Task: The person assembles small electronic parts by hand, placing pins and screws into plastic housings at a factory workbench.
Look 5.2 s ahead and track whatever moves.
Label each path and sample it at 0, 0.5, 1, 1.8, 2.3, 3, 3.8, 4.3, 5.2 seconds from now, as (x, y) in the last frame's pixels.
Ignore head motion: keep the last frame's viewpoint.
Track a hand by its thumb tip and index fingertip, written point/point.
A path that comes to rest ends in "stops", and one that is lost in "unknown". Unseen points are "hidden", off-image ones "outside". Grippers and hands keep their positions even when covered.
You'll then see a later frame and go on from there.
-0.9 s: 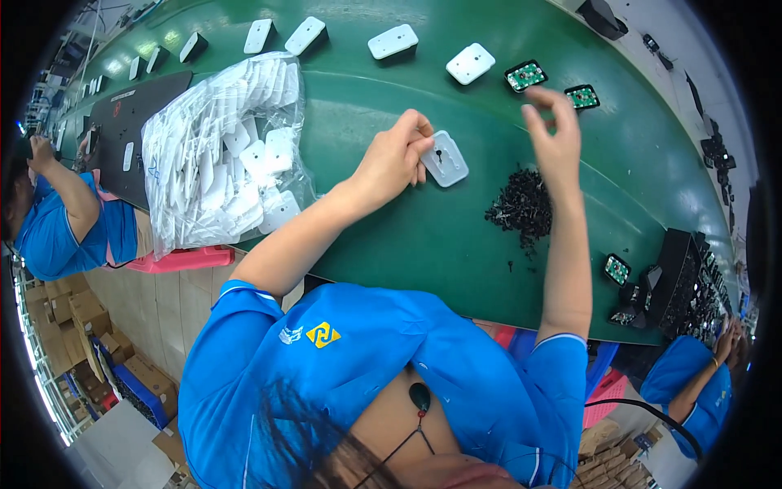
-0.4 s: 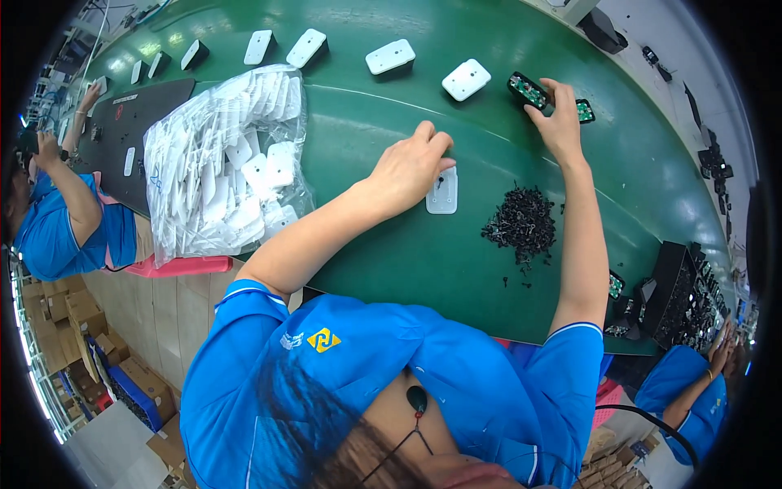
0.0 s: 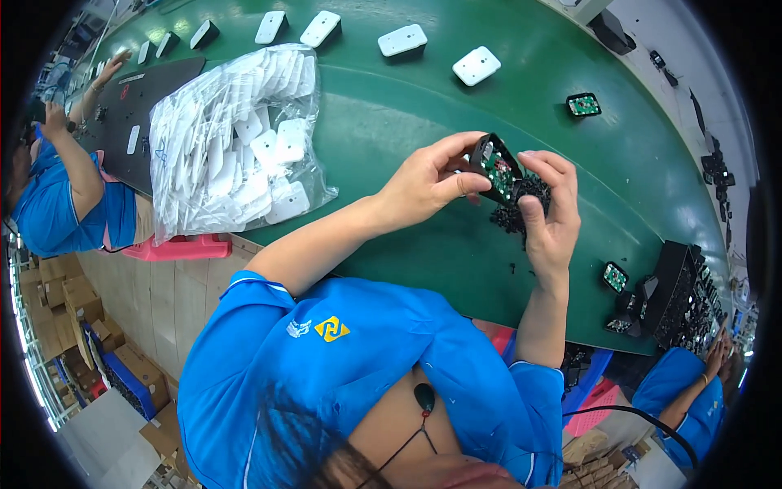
white plastic cover: (453, 171) (454, 164) (454, 164) (452, 170) (461, 159) (425, 181) (484, 137) (515, 115) (494, 92)
black housing with green circuit board: (497, 169) (493, 210) (488, 232) (468, 263) (470, 263) (447, 190) (450, 187) hidden hidden
left hand: (484, 180)/(491, 138) (482, 226)/(507, 181) (469, 217)/(481, 202) (459, 204)/(439, 154) (450, 185)/(455, 146) (400, 183)/(426, 153) (424, 195)/(440, 167) (499, 106)/(494, 117) (469, 120)/(471, 101)
right hand: (507, 197)/(522, 159) (506, 211)/(515, 202) (511, 230)/(492, 186) (500, 253)/(510, 234) (483, 278)/(463, 251) (458, 207)/(465, 172) (452, 197)/(456, 167) (562, 156)/(567, 144) (587, 199)/(589, 194)

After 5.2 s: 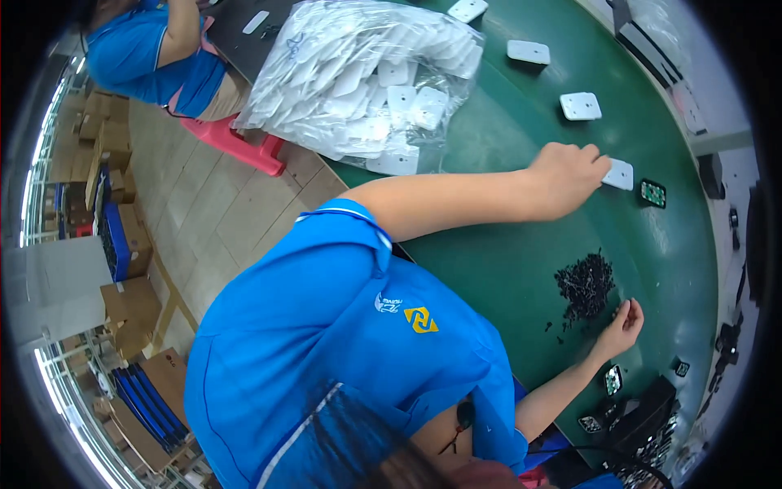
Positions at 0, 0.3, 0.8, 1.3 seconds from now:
white plastic cover: (429, 108) (428, 107) (486, 165) (548, 243)
left hand: (583, 183)/(593, 169) (405, 89)/(424, 74) (415, 98)/(422, 83) (544, 243)/(563, 240)
right hand: (628, 303)/(630, 299) (630, 296)/(637, 290) (602, 259)/(616, 248) (560, 260)/(587, 237)

